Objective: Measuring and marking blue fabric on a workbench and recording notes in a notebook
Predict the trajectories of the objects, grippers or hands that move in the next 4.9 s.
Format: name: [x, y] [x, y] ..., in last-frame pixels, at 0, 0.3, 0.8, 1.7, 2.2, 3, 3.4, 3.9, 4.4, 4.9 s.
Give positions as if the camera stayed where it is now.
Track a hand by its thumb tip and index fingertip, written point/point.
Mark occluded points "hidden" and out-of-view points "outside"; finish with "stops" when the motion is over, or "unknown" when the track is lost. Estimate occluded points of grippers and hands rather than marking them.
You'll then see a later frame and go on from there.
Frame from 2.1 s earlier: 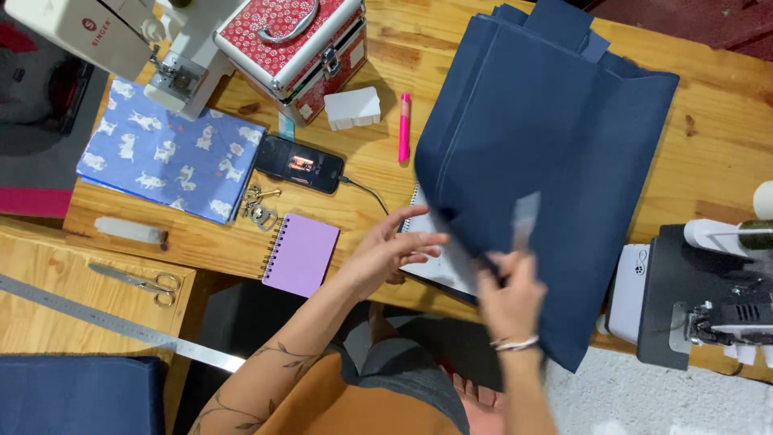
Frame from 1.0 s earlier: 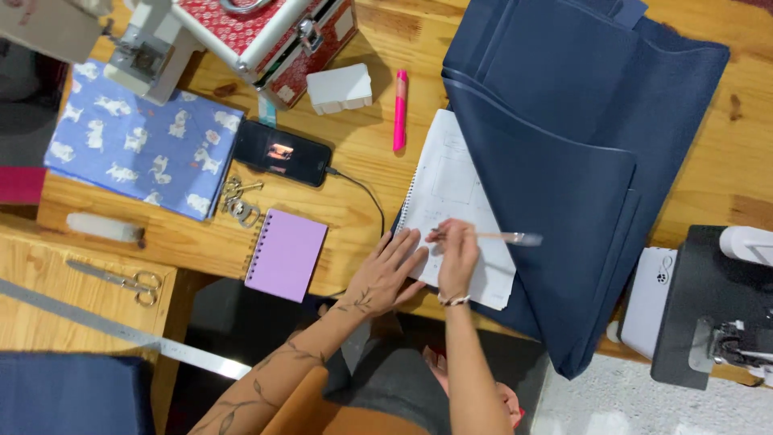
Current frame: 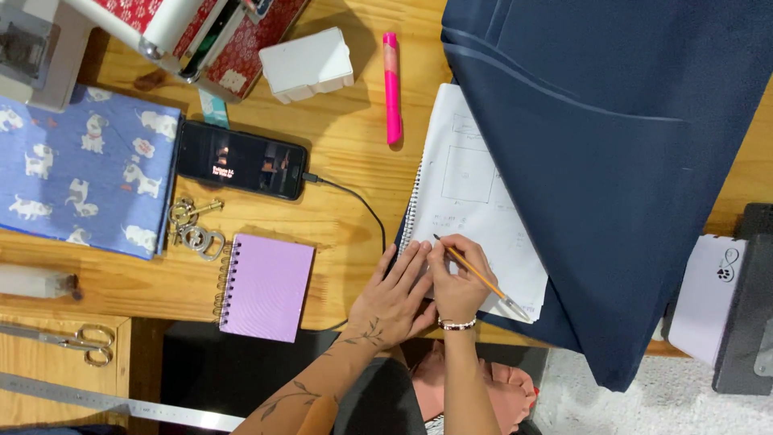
orange pencil with clear cap: [479, 275] [479, 274] [478, 274] [495, 282] [482, 280] stops

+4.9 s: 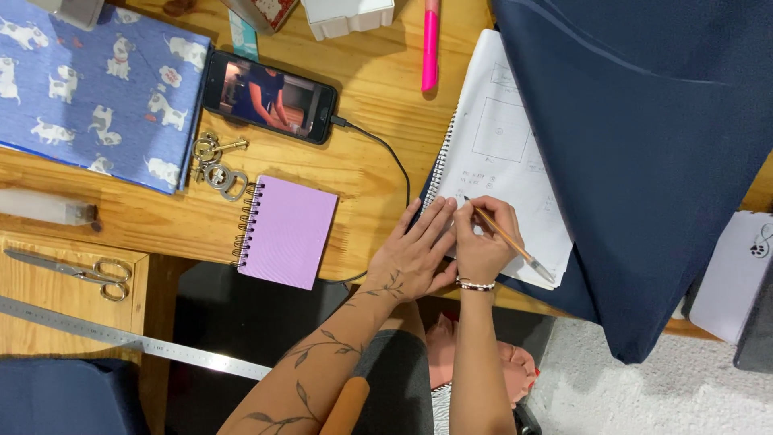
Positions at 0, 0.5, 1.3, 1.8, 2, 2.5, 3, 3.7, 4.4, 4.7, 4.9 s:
orange pencil with clear cap: [507, 238] [506, 240] [511, 238] [519, 242] [515, 242] [512, 240] [508, 242] [519, 245] stops
right hand: [469, 203]/[474, 204] [465, 207]/[470, 206] [470, 205]/[478, 202] [471, 210]/[479, 210] [469, 212]/[476, 211] [470, 211]/[476, 212] [470, 213]/[474, 215] [476, 212]/[483, 210] [473, 212]/[481, 212] [479, 211]/[486, 214] [487, 212]/[491, 216]

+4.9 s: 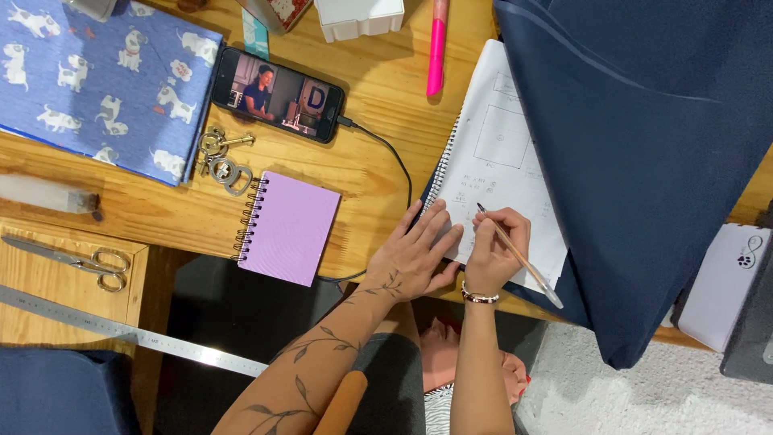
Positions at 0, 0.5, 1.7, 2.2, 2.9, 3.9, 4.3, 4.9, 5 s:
orange pencil with clear cap: [517, 253] [505, 240] [512, 244] [500, 243] [504, 247] [496, 183] [491, 182] [507, 173] [509, 173]
left hand: [461, 262]/[462, 226] [462, 263]/[464, 227] [463, 262]/[459, 230] [462, 263]/[461, 229] [462, 264]/[456, 232] [463, 279]/[462, 244] [460, 289]/[454, 261] [278, 428]/[286, 414] [282, 426]/[291, 414]
right hand: [487, 215]/[490, 218] [474, 211]/[482, 214] [468, 216]/[475, 213] [469, 211]/[474, 209] [466, 219]/[470, 218] [482, 211]/[491, 197] [464, 196]/[478, 179] [491, 205]/[519, 197] [495, 206]/[521, 197]

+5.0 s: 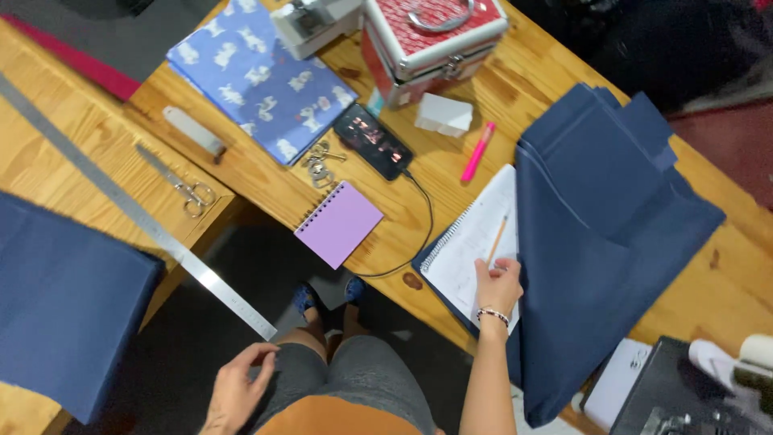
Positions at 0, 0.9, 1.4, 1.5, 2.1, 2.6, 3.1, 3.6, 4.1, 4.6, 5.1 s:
orange pencil with clear cap: [495, 244] [494, 298] [495, 294] [495, 293] [489, 292] [491, 292] stops
left hand: [272, 358]/[280, 354] [346, 341]/[352, 341] [352, 331]/[356, 331] [370, 325]/[375, 323] [420, 328]/[450, 290] [415, 328]/[449, 291] stops
right hand: [479, 262]/[498, 264] [475, 271]/[477, 273] stops

